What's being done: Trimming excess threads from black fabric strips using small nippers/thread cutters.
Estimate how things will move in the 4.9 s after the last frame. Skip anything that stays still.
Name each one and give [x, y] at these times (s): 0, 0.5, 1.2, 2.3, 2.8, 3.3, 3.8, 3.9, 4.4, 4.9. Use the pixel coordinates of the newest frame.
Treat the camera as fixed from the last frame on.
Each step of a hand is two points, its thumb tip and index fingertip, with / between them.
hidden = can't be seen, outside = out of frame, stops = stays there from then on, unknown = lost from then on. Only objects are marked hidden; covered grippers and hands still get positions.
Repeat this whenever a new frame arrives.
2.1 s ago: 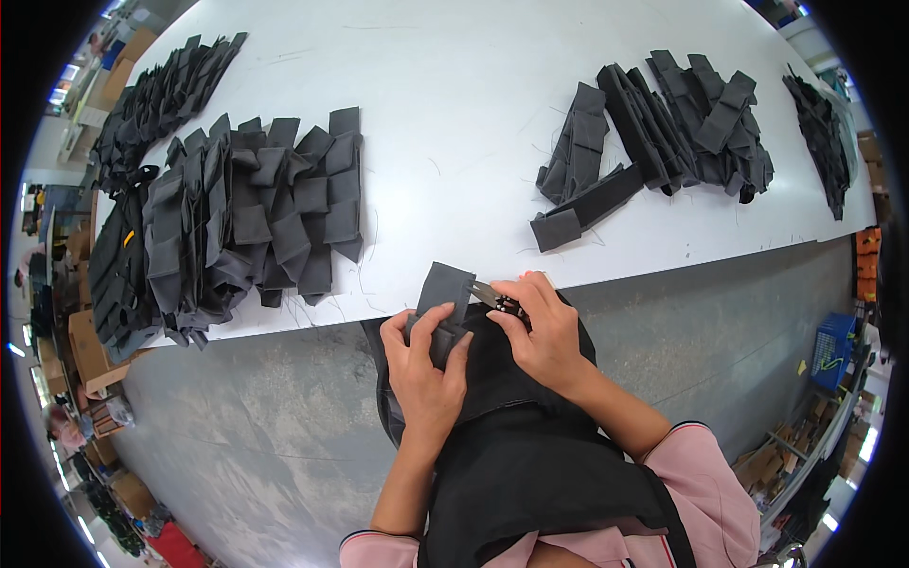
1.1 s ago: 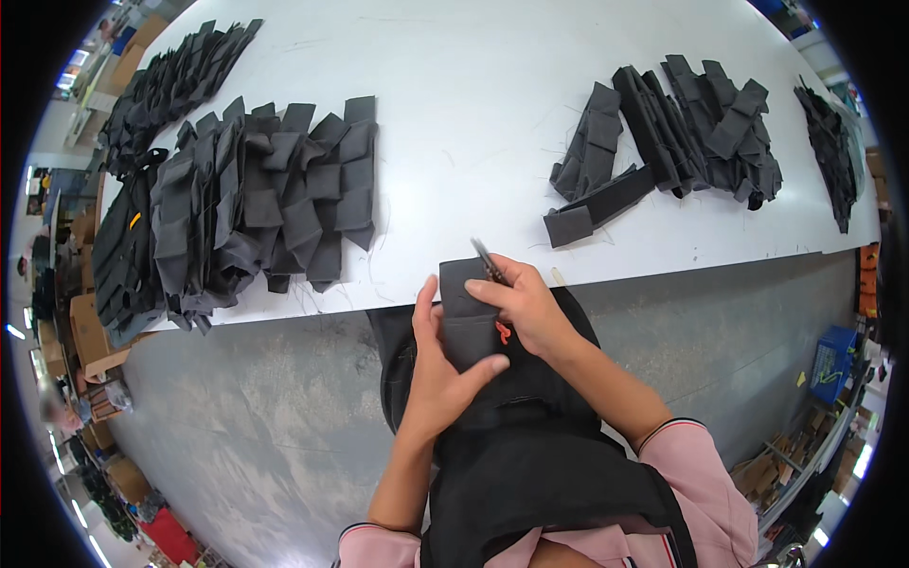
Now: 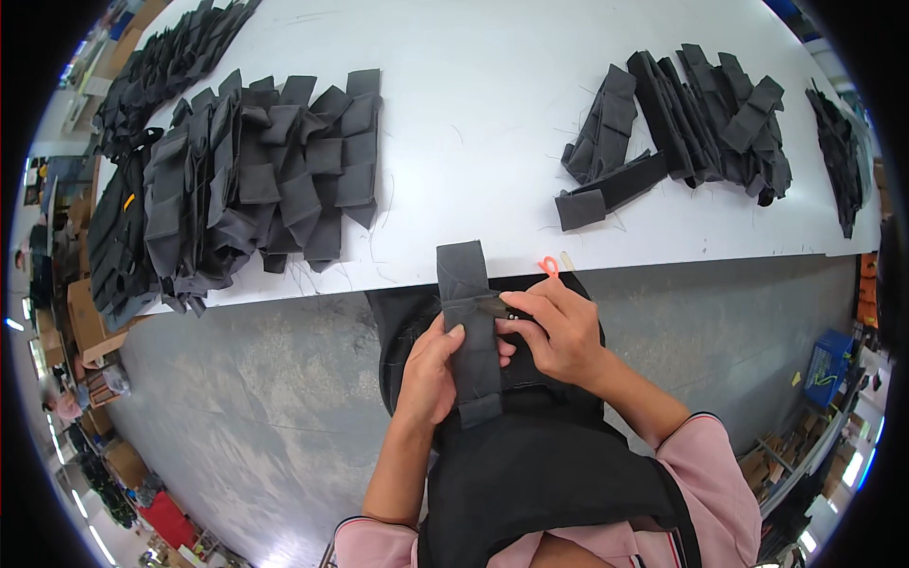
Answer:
black fabric strip with loops: [472, 334] [477, 335] [481, 337] [490, 342] [490, 338] [481, 331] [484, 329] [484, 326] [485, 339] [475, 322]
thread nippers with orange cord: [508, 310] [503, 305] [507, 309] [518, 303] [515, 308] [525, 299] [523, 308] [522, 318] [499, 323] [504, 335]
left hand: [459, 324]/[483, 309] [469, 321]/[476, 299] [474, 325]/[482, 303] [489, 336]/[502, 321] [489, 332]/[505, 318] [478, 318]/[493, 308] [489, 324]/[489, 308] [491, 325]/[488, 311] [497, 333]/[489, 322] [486, 331]/[481, 325]
right hand: [513, 320]/[512, 299] [517, 313]/[512, 290] [517, 317]/[508, 296] [523, 320]/[510, 293] [530, 314]/[520, 294] [525, 315]/[523, 288] [501, 320]/[511, 305] [501, 329]/[513, 319] [493, 331]/[480, 309] [512, 349]/[508, 326]

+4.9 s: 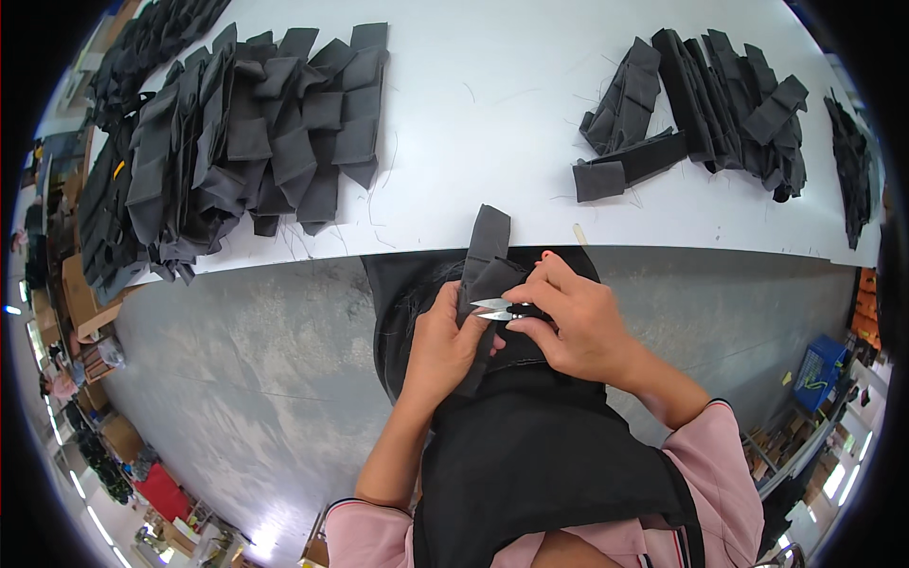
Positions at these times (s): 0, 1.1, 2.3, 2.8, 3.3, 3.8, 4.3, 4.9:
black fabric strip with loops: [479, 294] [478, 318] [483, 327] [483, 330] [453, 287] [451, 287] [446, 277] [456, 289]
thread nippers with orange cord: [511, 310] [512, 309] [516, 322] [509, 316] [524, 311] [503, 309] [518, 289] [508, 301]
left hand: [490, 304]/[485, 297] [487, 324]/[483, 312] [491, 335]/[495, 325] [491, 336]/[494, 327] [461, 298]/[455, 269] [463, 305]/[451, 274] [444, 285]/[451, 266] [440, 287]/[467, 274]
right hand: [519, 325]/[517, 300] [517, 323]/[513, 299] [524, 327]/[516, 309] [518, 325]/[507, 304] [526, 320]/[528, 296] [512, 321]/[512, 299] [522, 295]/[521, 277] [504, 315]/[505, 293]

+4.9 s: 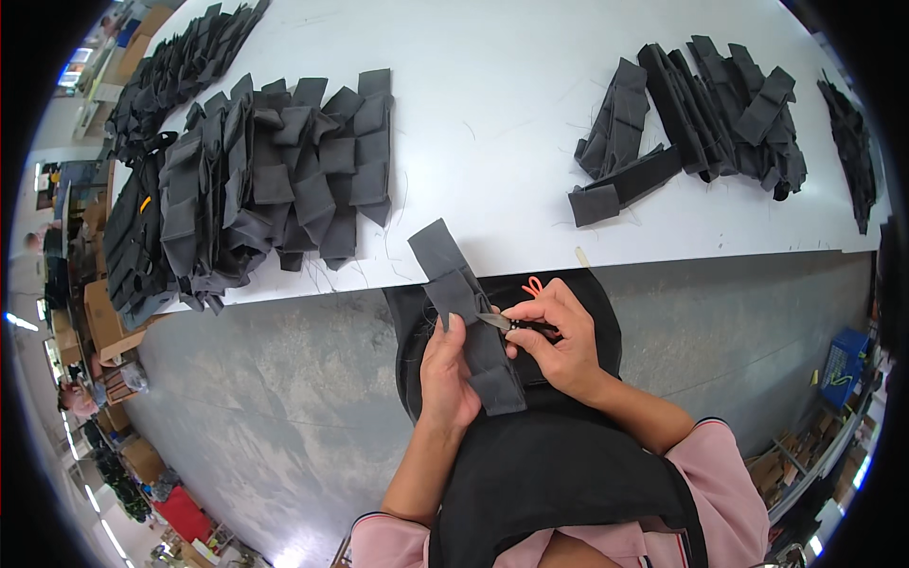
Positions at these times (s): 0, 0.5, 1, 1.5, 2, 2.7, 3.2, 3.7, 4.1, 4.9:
black fabric strip with loops: [466, 315] [469, 310] [475, 312] [486, 314] [488, 316] [436, 282] [437, 283] [440, 278] [448, 285] [450, 281]
thread nippers with orange cord: [514, 324] [516, 288] [527, 291] [497, 289] [505, 296] [516, 354] [521, 358] [494, 367] [507, 367] [517, 346]
left hand: [451, 314]/[476, 302] [478, 324]/[464, 289] [482, 326]/[470, 290] [492, 327]/[470, 286] [491, 328]/[468, 290] [420, 273]/[438, 266] [418, 272]/[439, 267] [426, 272]/[445, 266] [431, 273]/[449, 270] [438, 271]/[458, 262]
right hand: [511, 337]/[510, 317] [526, 297]/[525, 275] [530, 297]/[531, 276] [509, 298]/[501, 280] [512, 302]/[508, 284] [523, 364]/[518, 346] [526, 364]/[522, 347] [505, 374]/[497, 359] [514, 375]/[509, 360] [521, 358]/[511, 339]

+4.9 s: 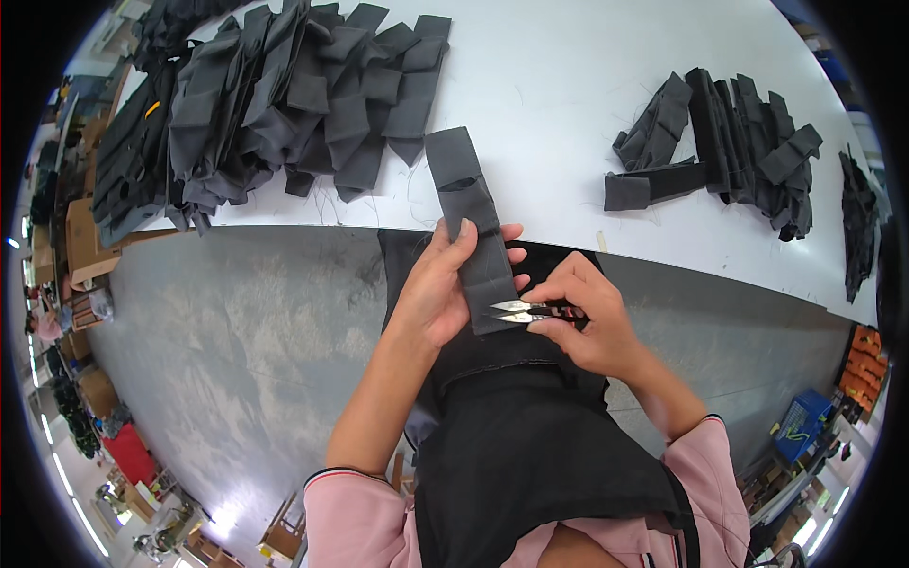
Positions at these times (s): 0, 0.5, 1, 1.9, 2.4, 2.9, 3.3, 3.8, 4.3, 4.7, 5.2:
black fabric strip with loops: [474, 231] [474, 231] [475, 228] [468, 223] [457, 227] [464, 233] [467, 236] [476, 241] [475, 244] [477, 250] [498, 281]
thread nippers with orange cord: [534, 311] [519, 328] [512, 326] [518, 339] [543, 299] [530, 300] [533, 306] [529, 312] [526, 313] [506, 318] [520, 274]
left hand: [467, 218]/[485, 215] [459, 215]/[477, 217] [460, 214]/[479, 216] [464, 209]/[473, 200] [448, 210]/[455, 206] [455, 214]/[462, 211] [462, 221]/[466, 213] [473, 227]/[477, 218] [467, 226]/[478, 217] [466, 230]/[483, 224] [503, 310]/[483, 240]
right hand: [535, 325]/[531, 301] [524, 340]/[515, 325] [520, 335]/[514, 316] [517, 327]/[514, 317] [533, 310]/[542, 278] [533, 310]/[529, 285] [535, 315]/[536, 295] [535, 324]/[534, 299] [534, 327]/[531, 304] [512, 328]/[510, 312] [523, 276]/[510, 245]

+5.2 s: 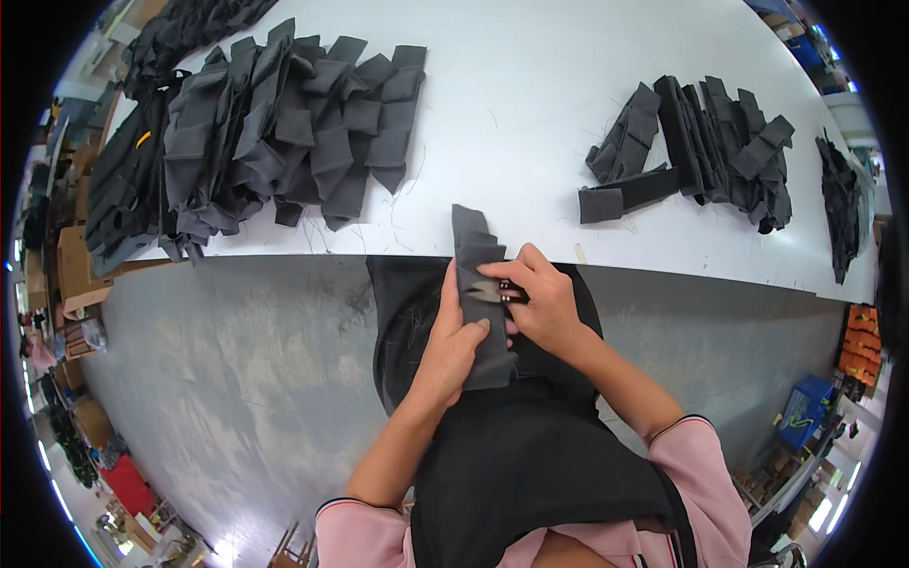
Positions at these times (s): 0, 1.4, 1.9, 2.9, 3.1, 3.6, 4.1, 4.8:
black fabric strip with loops: [480, 300] [469, 323] [476, 323] [479, 325] [480, 326] [483, 326] [466, 328] [476, 299]
thread nippers with orange cord: [501, 291] [525, 316] [514, 304] [542, 302] [521, 317] [519, 319] [528, 299] [525, 357]
left hand: [487, 327]/[464, 261] [483, 332]/[476, 306] [491, 336]/[481, 311] [493, 337]/[484, 317] [493, 333]/[487, 314] [497, 334]/[494, 312] [441, 293]/[463, 280] [431, 252]/[451, 263]
right hand: [504, 293]/[490, 264] [521, 325]/[527, 305] [518, 314]/[519, 292] [534, 327]/[531, 304] [526, 331]/[528, 309] [518, 330]/[521, 311] [511, 315]/[522, 288] [510, 346]/[496, 326]

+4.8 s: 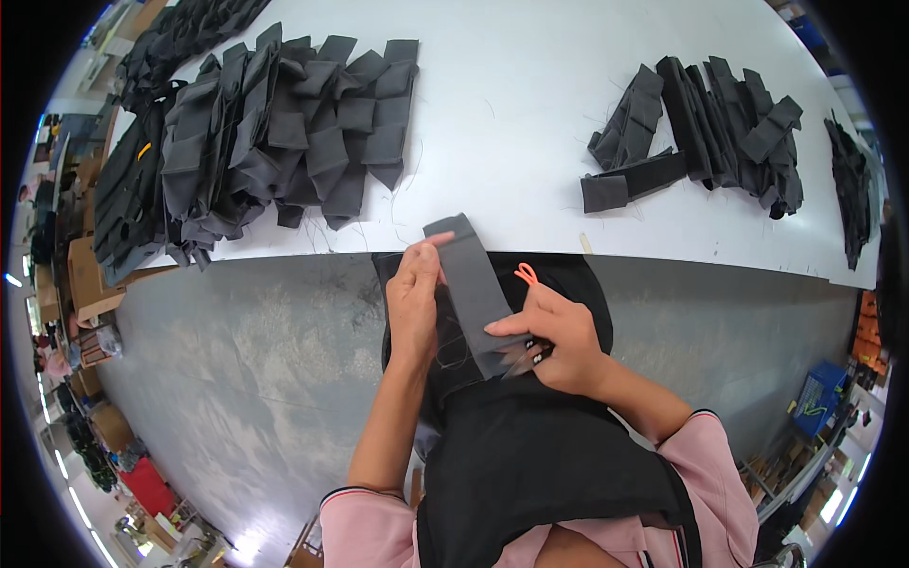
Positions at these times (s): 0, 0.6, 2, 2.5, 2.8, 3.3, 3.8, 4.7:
black fabric strip with loops: [477, 295] [465, 282] [464, 289] [470, 295] [471, 296] [488, 318] [469, 308] [473, 315]
thread nippers with orange cord: [527, 354] [511, 270] [527, 291] [516, 292] [535, 294] [514, 292] [535, 312] [525, 324]
left hand: [430, 249]/[451, 259] [482, 300]/[466, 306] [468, 295]/[466, 294] [476, 302]/[474, 298] [476, 304]/[474, 299] [475, 306]/[488, 307] [456, 284]/[459, 302] [461, 286]/[456, 317]
right hand: [512, 342]/[496, 323] [481, 288]/[485, 288] [528, 302]/[527, 279] [518, 304]/[516, 280] [531, 304]/[533, 282] [493, 300]/[498, 284] [526, 326]/[532, 298] [522, 341]/[520, 316]

